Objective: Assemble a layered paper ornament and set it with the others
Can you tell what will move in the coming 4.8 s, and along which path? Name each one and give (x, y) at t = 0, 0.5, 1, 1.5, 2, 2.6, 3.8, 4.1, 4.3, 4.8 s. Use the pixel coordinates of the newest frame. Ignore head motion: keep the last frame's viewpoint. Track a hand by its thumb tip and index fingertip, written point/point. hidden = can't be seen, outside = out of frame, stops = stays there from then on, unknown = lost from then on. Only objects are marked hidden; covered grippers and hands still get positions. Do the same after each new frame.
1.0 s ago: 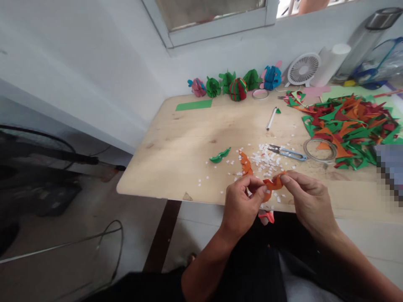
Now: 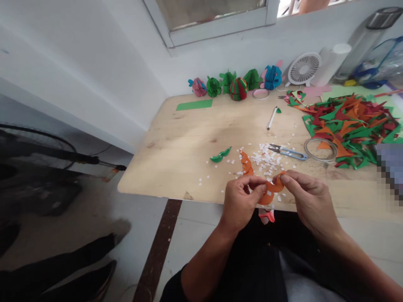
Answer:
orange paper cutout: (271, 188) (265, 182) (271, 180) (273, 179) (273, 180) (270, 183) (271, 187) stops
left hand: (268, 186)/(268, 184) (261, 178)/(261, 176) (261, 178)/(264, 176) (269, 196)/(269, 184) (270, 198)/(268, 185) (268, 176)/(269, 183) (274, 182)/(271, 187) (274, 184)/(273, 188) (273, 176)/(272, 181) (264, 173)/(262, 170)
right hand: (280, 178)/(278, 188) (271, 183)/(265, 188) (274, 181)/(274, 191) (276, 179)/(277, 191) (274, 181)/(274, 190) (273, 185)/(270, 192) (275, 183)/(274, 192) (276, 181)/(277, 192) (274, 184)/(274, 195) (275, 181)/(275, 191)

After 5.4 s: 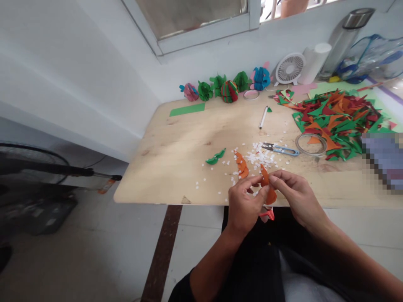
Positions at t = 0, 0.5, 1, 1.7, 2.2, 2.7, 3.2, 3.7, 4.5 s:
orange paper cutout: (268, 185) (267, 190) (265, 188) (261, 183) (265, 184) (267, 187) (268, 191) (267, 190) (263, 178)
left hand: (269, 186)/(267, 178) (268, 184)/(269, 180) (260, 183)/(263, 177) (256, 175)/(259, 178) (257, 178)/(262, 167) (265, 177)/(268, 175) (264, 178)/(270, 180) (263, 178)/(268, 176) (260, 178)/(258, 164)
right hand: (268, 176)/(266, 185) (267, 179)/(265, 184) (269, 178)/(267, 184) (268, 177)/(266, 183) (265, 175)/(265, 183) (267, 180)/(266, 188) (269, 184)/(268, 193) (269, 183)/(267, 190) (267, 181)/(265, 186)

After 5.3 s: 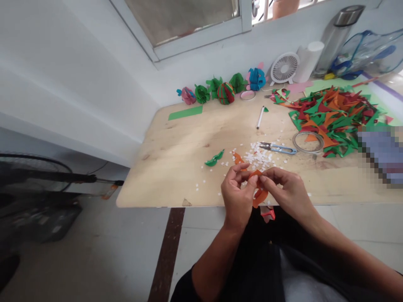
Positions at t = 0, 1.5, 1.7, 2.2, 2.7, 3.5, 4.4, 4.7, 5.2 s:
orange paper cutout: (259, 188) (257, 181) (258, 176) (253, 183) (255, 175) (257, 181) (263, 185) (264, 184) (266, 186)
right hand: (261, 178)/(260, 185) (258, 177)/(260, 185) (257, 177)/(258, 183) (257, 175)/(258, 182) (258, 175)/(259, 182) (274, 168)/(272, 171) (265, 175)/(261, 167) (263, 175)/(260, 167) (265, 178)/(267, 181)

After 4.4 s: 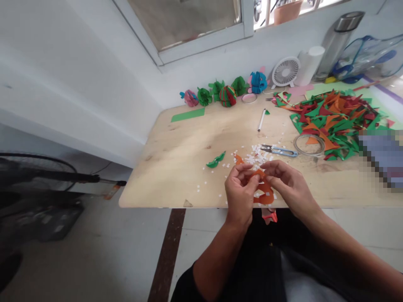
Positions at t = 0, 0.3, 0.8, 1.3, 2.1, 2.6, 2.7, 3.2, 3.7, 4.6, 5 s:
orange paper cutout: (263, 186) (265, 186) (267, 187) (272, 193) (268, 177) (273, 193) (277, 197) (278, 207) (280, 205) (272, 184) (273, 179)
left hand: (259, 175)/(252, 168) (263, 176)/(255, 168) (265, 175)/(257, 167) (269, 179)/(267, 174) (264, 162)/(263, 165) (268, 177)/(273, 172) (270, 178)/(276, 173) (269, 186)/(273, 184) (265, 182)/(267, 183) (271, 188)/(271, 188) (271, 189)/(269, 187)
right hand: (266, 177)/(262, 169) (263, 176)/(261, 169) (266, 180)/(268, 182) (267, 182)/(268, 185) (266, 165)/(266, 171) (270, 176)/(269, 181) (273, 178)/(269, 181) (274, 188)/(270, 191) (275, 189)/(271, 193) (274, 173)/(269, 173) (276, 166)/(271, 164)

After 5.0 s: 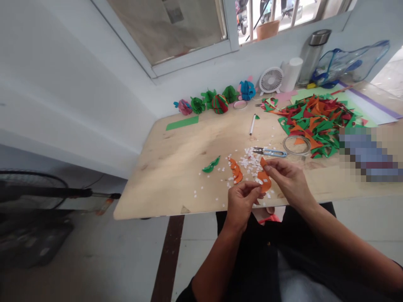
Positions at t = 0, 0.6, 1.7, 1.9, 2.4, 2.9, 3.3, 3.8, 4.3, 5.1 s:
orange paper cutout: (264, 178) (257, 169) (261, 174) (261, 177) (261, 172) (262, 168) (261, 168) (261, 164) (261, 161) (263, 164)
orange paper cutout: (236, 171) (236, 171) (236, 171) (236, 171) (236, 171) (236, 171) (235, 169) (238, 168) (244, 163) (252, 167)
left hand: (262, 188)/(261, 187) (256, 182)/(258, 177) (255, 180)/(260, 181) (256, 180)/(261, 181) (249, 174)/(253, 177) (247, 186)/(252, 183) (237, 178)/(234, 175) (234, 174)/(237, 174) (235, 167)/(234, 163) (246, 168)/(246, 166)
right hand: (265, 166)/(262, 165) (259, 180)/(260, 188) (261, 182)/(260, 189) (262, 182)/(261, 188) (264, 180)/(264, 187) (264, 176)/(265, 182) (263, 173)/(262, 180) (264, 170)/(262, 177) (264, 166)/(260, 173) (264, 171)/(259, 174)

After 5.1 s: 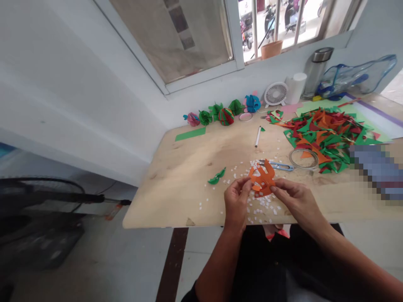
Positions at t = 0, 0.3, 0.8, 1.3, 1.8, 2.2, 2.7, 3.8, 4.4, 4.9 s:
orange paper cutout: (268, 179) (268, 176) (263, 180) (262, 182) (261, 182) (266, 186) (267, 194) (264, 203) (267, 210) (265, 196)
orange paper cutout: (257, 181) (252, 178) (250, 175) (248, 176) (246, 176) (248, 177) (246, 183) (246, 182) (246, 185) (251, 192)
left hand: (251, 182)/(251, 179) (253, 176)/(251, 178) (262, 181)/(257, 185) (261, 179)/(256, 185) (259, 180)/(253, 180) (263, 188)/(260, 178) (266, 193)/(264, 181) (262, 188)/(263, 189) (258, 187)/(260, 193) (261, 194)/(261, 197)
right hand: (269, 186)/(264, 189) (270, 184)/(268, 188) (268, 189)/(262, 193) (266, 191)/(263, 194) (266, 192)/(260, 194) (270, 183)/(264, 181) (268, 184)/(265, 186) (265, 193)/(263, 197) (263, 195)/(266, 204) (269, 188)/(267, 193)

